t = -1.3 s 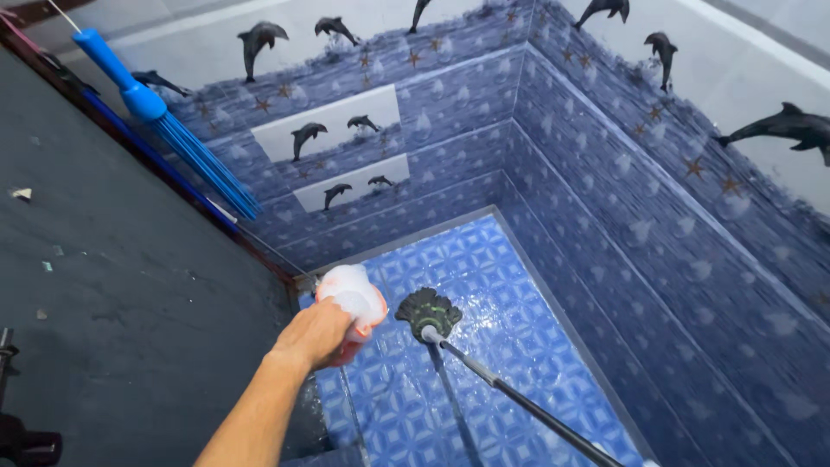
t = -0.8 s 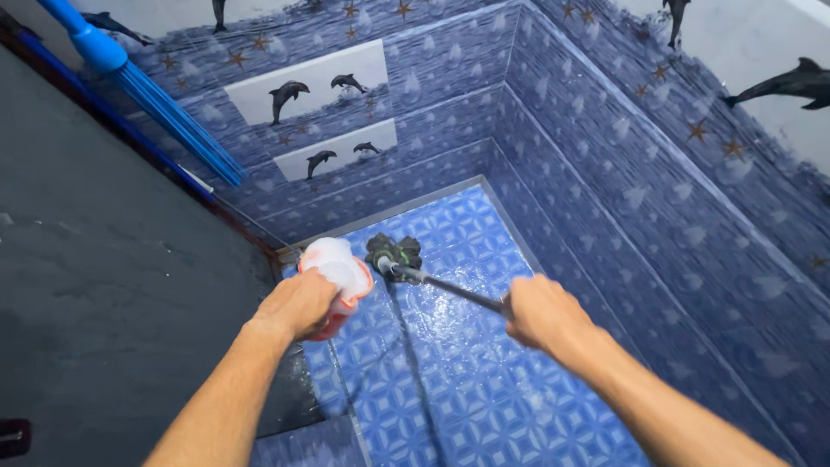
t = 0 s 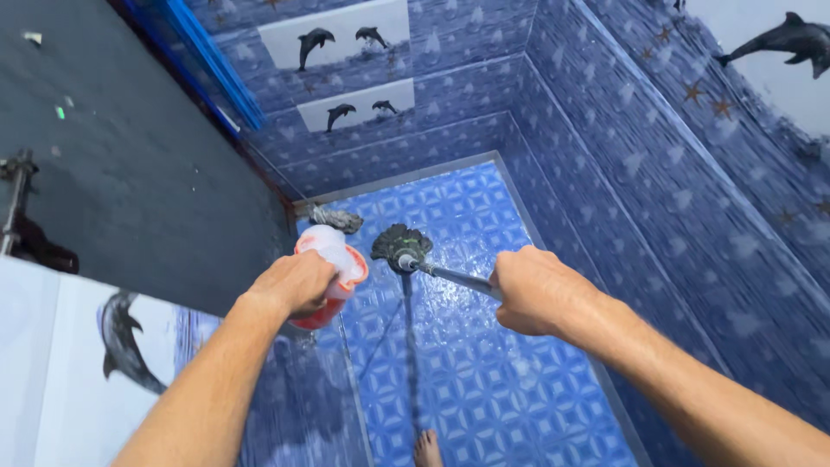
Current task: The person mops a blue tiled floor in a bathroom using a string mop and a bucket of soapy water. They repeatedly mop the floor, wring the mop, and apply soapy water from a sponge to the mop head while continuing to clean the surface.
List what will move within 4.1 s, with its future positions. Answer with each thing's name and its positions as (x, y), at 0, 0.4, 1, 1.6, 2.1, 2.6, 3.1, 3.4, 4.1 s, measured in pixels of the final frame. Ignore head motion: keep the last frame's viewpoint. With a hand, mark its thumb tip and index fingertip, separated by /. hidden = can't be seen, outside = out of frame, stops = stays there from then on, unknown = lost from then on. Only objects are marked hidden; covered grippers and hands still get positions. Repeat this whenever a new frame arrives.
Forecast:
string mop with black handle: (438, 271) (422, 281) (408, 284) (384, 293) (356, 215) (369, 187) (369, 181) (364, 179) (421, 191)
red plastic mug: (329, 275) (324, 314) (300, 284) (277, 258) (276, 192) (302, 119) (292, 122) (286, 126) (332, 152)
left hand: (318, 291)/(323, 285) (317, 334)/(313, 324) (286, 307)/(291, 300) (271, 282)/(273, 276) (278, 211)/(273, 214) (296, 136)/(297, 139) (295, 130)/(294, 133) (287, 135)/(287, 135) (333, 165)/(329, 164)
right hand: (519, 305)/(505, 294) (487, 343)/(489, 335) (497, 368)/(489, 363) (470, 385)/(465, 369) (430, 266)/(429, 257) (466, 231)/(466, 216) (461, 225)/(460, 220) (443, 235)/(444, 227) (504, 260)/(507, 251)

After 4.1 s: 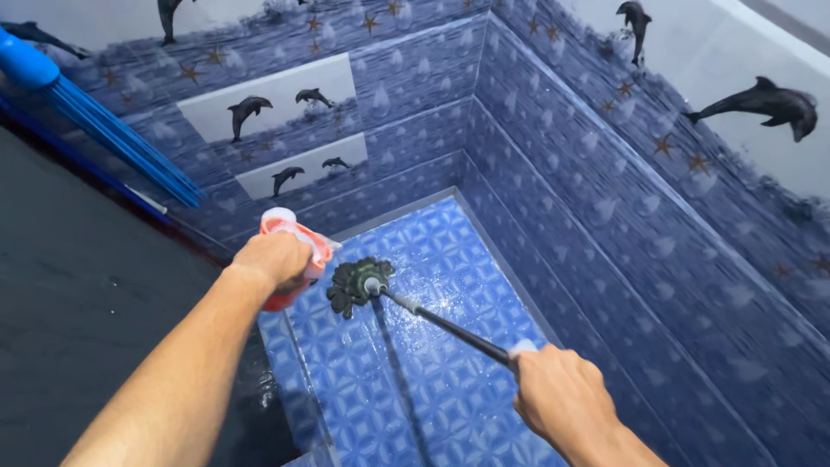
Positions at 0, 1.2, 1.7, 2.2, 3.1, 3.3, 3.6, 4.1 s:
string mop with black handle: (415, 309) (527, 375) (544, 368) (508, 344) (500, 298) (550, 346) (558, 321) (537, 227)
red plastic mug: (294, 259) (329, 279) (313, 206) (332, 221) (340, 268) (383, 273) (426, 274) (444, 265)
left hand: (297, 275)/(292, 273) (350, 285)/(339, 284) (368, 231)/(361, 228) (348, 246)/(341, 250) (348, 304)/(352, 289) (382, 304)/(392, 292) (425, 308)/(432, 297) (449, 296)/(451, 287)
right hand: (530, 393)/(530, 378) (701, 432)/(671, 420) (693, 444)/(681, 440) (647, 445)/(632, 425) (641, 393)/(628, 369) (712, 459)/(698, 431) (667, 419)/(656, 400) (611, 290)/(600, 276)

